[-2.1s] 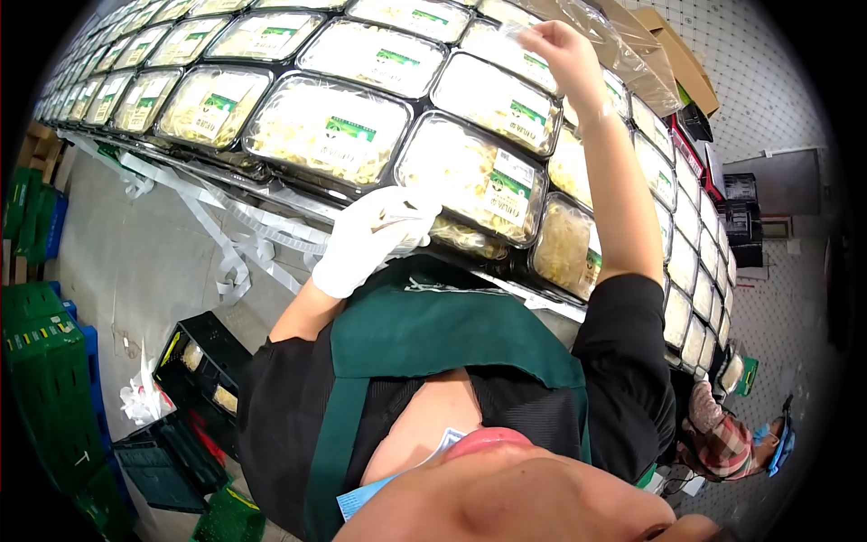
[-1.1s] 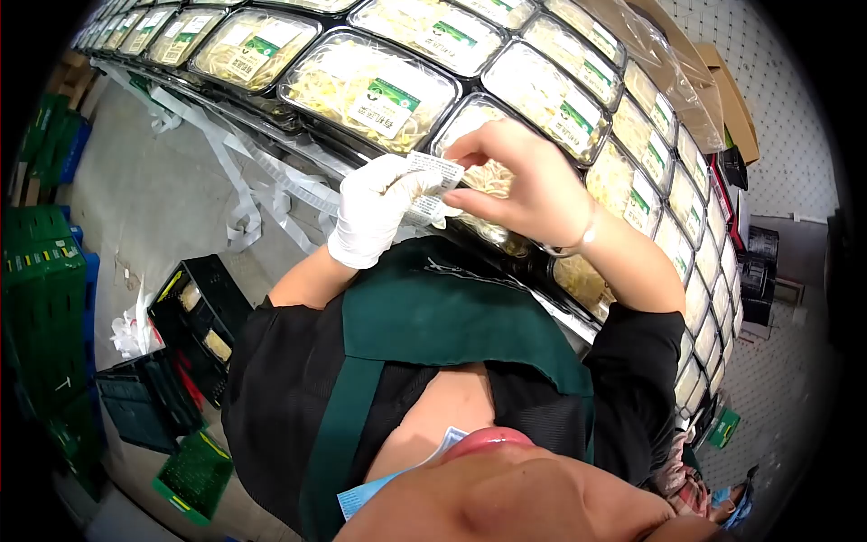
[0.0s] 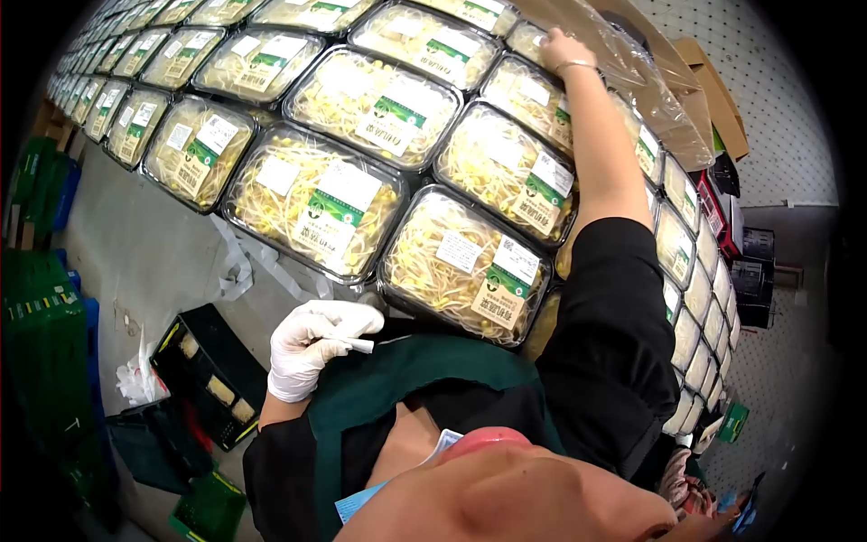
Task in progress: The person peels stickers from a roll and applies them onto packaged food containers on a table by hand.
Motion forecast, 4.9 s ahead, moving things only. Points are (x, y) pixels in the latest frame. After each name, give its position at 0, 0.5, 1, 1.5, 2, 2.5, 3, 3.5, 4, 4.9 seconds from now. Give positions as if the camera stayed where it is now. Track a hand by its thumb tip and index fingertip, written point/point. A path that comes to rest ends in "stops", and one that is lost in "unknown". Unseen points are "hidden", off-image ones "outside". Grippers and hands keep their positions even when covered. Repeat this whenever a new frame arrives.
strip of white stickers: (352, 343) (368, 356) (369, 359) (493, 381) (492, 398) (484, 385) (486, 369) (494, 381) (472, 375) (487, 364)
small white sticker: hidden hidden hidden (572, 308) (561, 337) stops
small white sticker: hidden hidden hidden hidden hidden (592, 238) (618, 254) (613, 242) (594, 239) (599, 242)
left hand: (346, 343)/(358, 323) (359, 348)/(384, 322) (359, 342)/(385, 311) (494, 386)/(509, 373) (498, 393)/(522, 376) (490, 387)/(510, 372) (481, 357)/(494, 330) (489, 377)/(507, 349) (470, 367)/(493, 337) (478, 372)/(501, 345)
right hand: (545, 38)/(560, 35) (547, 41)/(555, 37) (553, 71)/(570, 55) (591, 346)/(596, 337) (570, 357)/(584, 340) (592, 240)/(602, 233) (629, 245)/(631, 243) (625, 247)/(625, 241) (598, 244)/(604, 230) (622, 172)/(629, 167)

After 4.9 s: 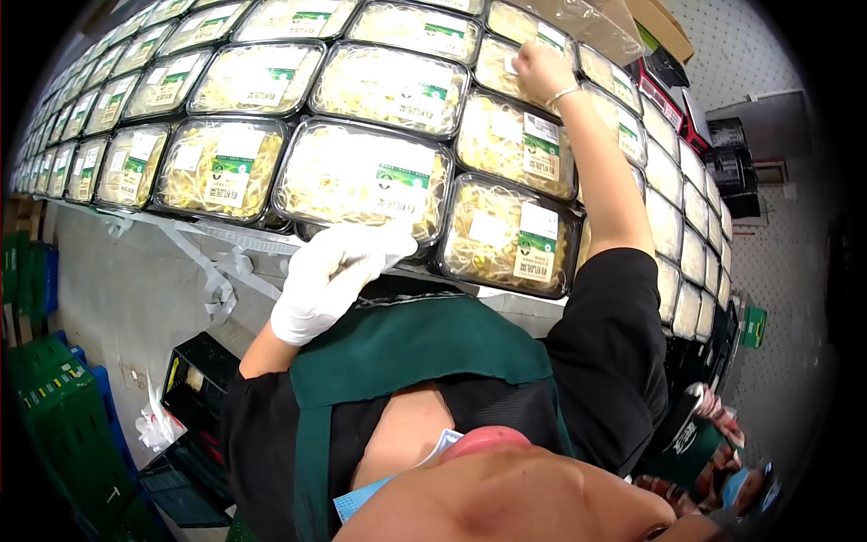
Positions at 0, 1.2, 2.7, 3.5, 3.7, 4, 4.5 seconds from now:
strip of white stickers: (379, 253) (368, 312) (576, 354) (566, 324) (563, 308) (554, 306) (567, 281)
small white sticker: hidden hidden (577, 326) (605, 263) (611, 249) stops
small white sticker: hidden hidden hidden (585, 304) (598, 148) (596, 102) (659, 150)
left hand: (374, 264)/(388, 228) (369, 316)/(366, 288) (570, 332)/(571, 323) (550, 301)/(554, 289) (567, 302)/(567, 285) (547, 313)/(552, 297) (570, 295)/(569, 281)
right hand: (514, 58)/(524, 54) (543, 23)/(546, 13) (602, 344)/(605, 334) (595, 306)/(595, 282) (624, 160)/(626, 145) (610, 107)/(614, 91) (601, 186)/(598, 174)

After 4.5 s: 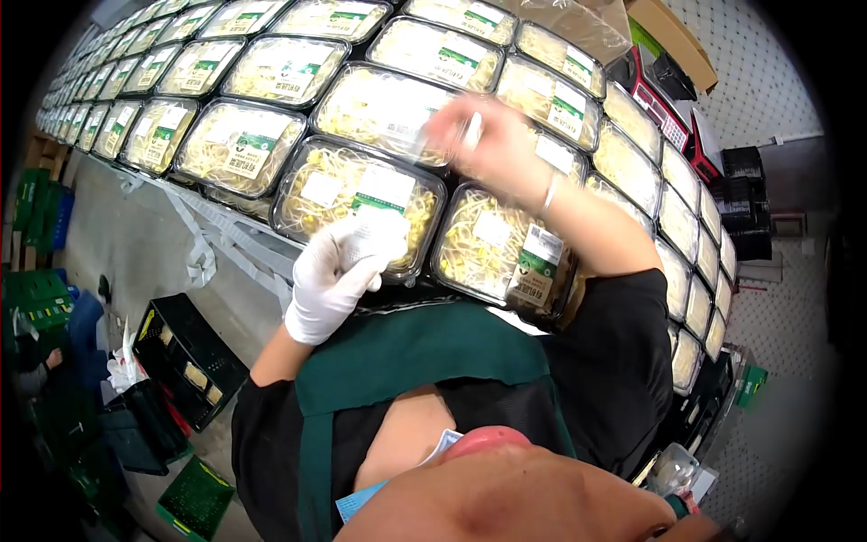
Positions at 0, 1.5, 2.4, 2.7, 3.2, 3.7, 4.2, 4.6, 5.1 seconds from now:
strip of white stickers: (366, 244) (430, 445) (569, 355) (556, 367) (560, 330) (542, 326) (522, 361) (505, 373) (493, 384)
small white sticker: hidden hidden (596, 301) (604, 207) hidden hidden hidden hidden hidden
left hand: (369, 262)/(374, 245) (432, 445)/(441, 431) (570, 355)/(571, 333) (560, 360)/(568, 341) (553, 335)/(560, 328) (525, 317)/(527, 303) (509, 340)/(521, 322) (496, 356)/(506, 343) (476, 359)/(490, 346)
right hand: (442, 134)/(439, 120) (601, 295)/(614, 286) (615, 295)/(617, 283) (613, 207)/(621, 190) (588, 305)/(588, 299) (600, 294)/(594, 289) (548, 358)/(557, 350) (526, 359)/(545, 344) (522, 379)/(533, 361)

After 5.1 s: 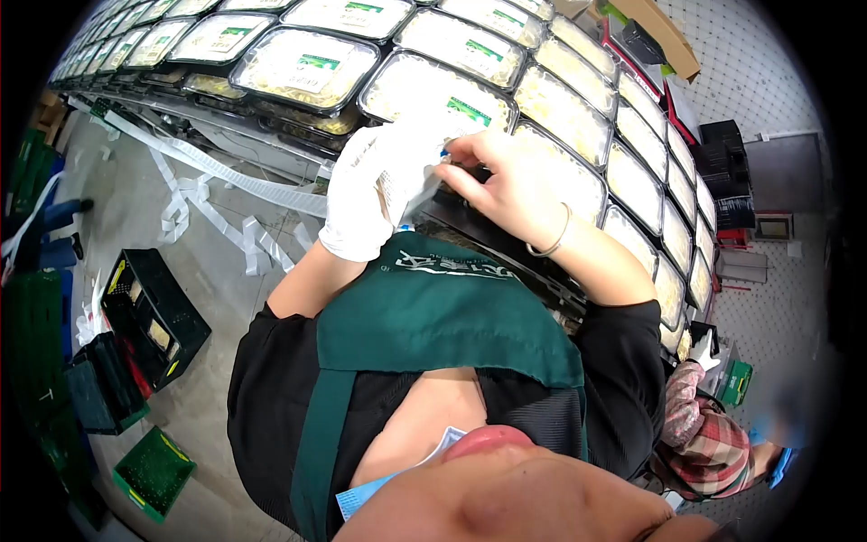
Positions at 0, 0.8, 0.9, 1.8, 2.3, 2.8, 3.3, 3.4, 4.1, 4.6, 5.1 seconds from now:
strip of white stickers: (408, 184) (386, 184) (397, 186) (401, 202) (437, 167) (468, 139) (461, 132) (464, 128) (460, 168) (534, 255) (668, 357)
small white sticker: hidden hidden hidden (407, 175) (559, 50) (585, 50) (585, 50) (585, 50) (585, 50) hidden hidden
small white sticker: hidden hidden hidden hidden hidden hidden (450, 108) (469, 104) (580, 35) hidden hidden
small white sticker: hidden hidden hidden hidden hidden hidden hidden hidden hidden (643, 211) (651, 258)
left hand: (384, 140)/(401, 133) (379, 146)/(382, 111) (399, 160)/(388, 112) (404, 187)/(408, 189) (429, 167)/(446, 135) (475, 135)/(466, 131) (456, 124)/(449, 116) (473, 137)/(462, 109) (457, 175)/(471, 157) (544, 251)/(550, 252) (682, 366)/(685, 368)
right hand: (443, 177)/(455, 157) (413, 195)/(442, 156) (393, 200)/(411, 160) (434, 185)/(436, 175) (565, 52)/(572, 51) (528, 90)/(524, 79) (482, 107)/(481, 98) (493, 97)/(493, 89) (585, 44)/(591, 45) (633, 226)/(637, 225) (659, 267)/(661, 264)

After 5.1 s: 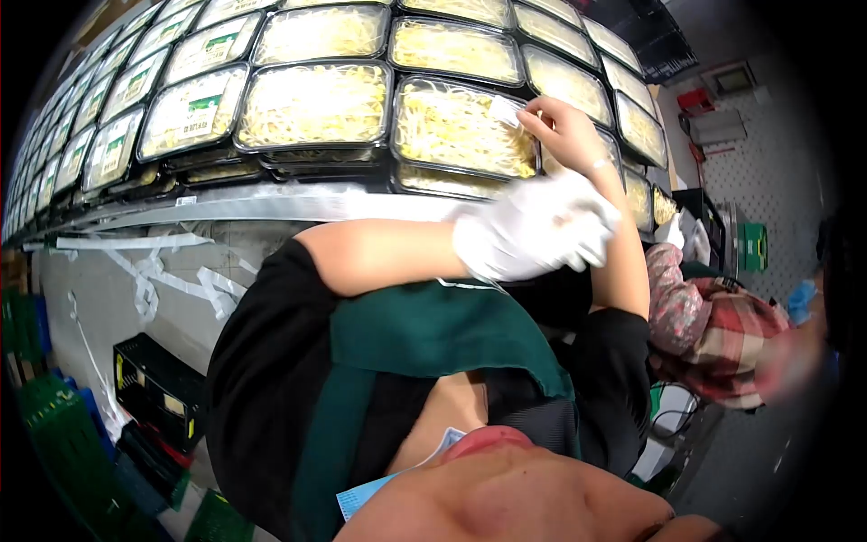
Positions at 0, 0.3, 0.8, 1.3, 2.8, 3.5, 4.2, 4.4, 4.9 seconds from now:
strip of white stickers: (562, 228) (604, 298) (376, 236) (373, 171) (326, 128) (332, 124) (323, 140) (314, 148) (301, 175)
small white sticker: (505, 111) (507, 114) (444, 112) hidden hidden hidden (450, 109) stops
left hand: (596, 235)/(609, 236) (630, 321)/(635, 315) (364, 211)/(363, 160) (358, 156)/(367, 148) (314, 125)/(312, 99) (334, 114)/(333, 98) (311, 142)/(315, 126) (309, 155)/(312, 138) (292, 184)/(295, 171)
right hand: (521, 115)/(530, 112) (535, 99)/(540, 100) (461, 110)/(472, 97) (403, 161)/(409, 123) outside outside outside outside outside

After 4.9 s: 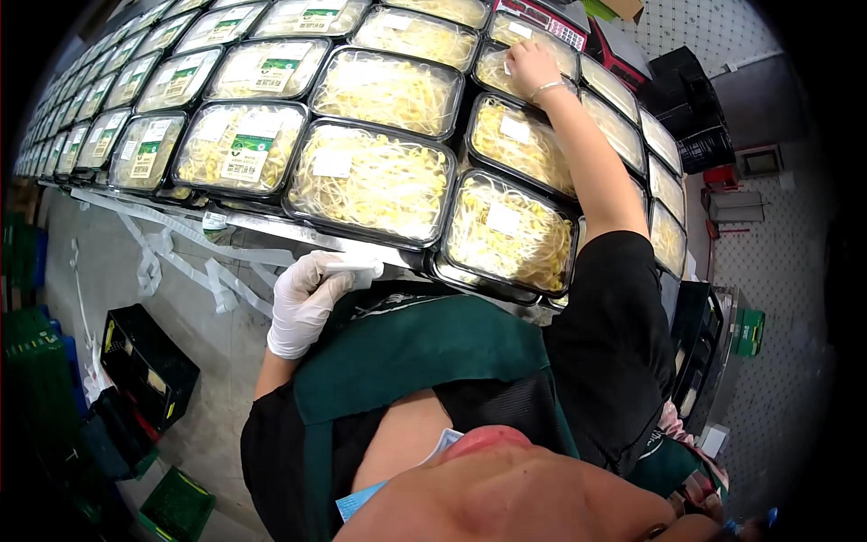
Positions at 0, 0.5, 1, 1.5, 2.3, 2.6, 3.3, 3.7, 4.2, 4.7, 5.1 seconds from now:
strip of white stickers: (355, 272) (397, 267) (444, 310) (508, 307) (516, 286) (529, 274) (518, 248) (523, 227) (518, 243) (558, 231) (534, 253)
small white sticker: (508, 65) hidden hidden hidden hidden hidden (525, 72) stops
small white sticker: hidden hidden hidden hidden hidden (539, 261) (595, 148) (606, 120) stops
small white sticker: hidden hidden hidden hidden hidden hidden hidden (584, 57) (602, 76) stops
small white sticker: hidden hidden hidden hidden hidden hidden hidden hidden hidden (629, 89) (649, 126)
left hand: (344, 279)/(349, 267) (377, 253)/(385, 235) (448, 309)/(473, 294) (516, 295)/(525, 288) (514, 279)/(528, 273) (530, 269)/(525, 263) (511, 244)/(524, 223) (519, 229)/(528, 212) (511, 246)/(526, 222) (552, 231)/(563, 218) (528, 259)/(538, 235)
right hand: (511, 56)/(514, 51) (478, 157)/(487, 116) (614, 256)/(619, 261) (582, 286)/(588, 268) (617, 183)/(620, 179) (561, 264)/(564, 247) (593, 119)/(592, 113) (587, 78)/(595, 76) (607, 78)/(613, 76) (638, 107)/(639, 103) (655, 128)/(662, 129)

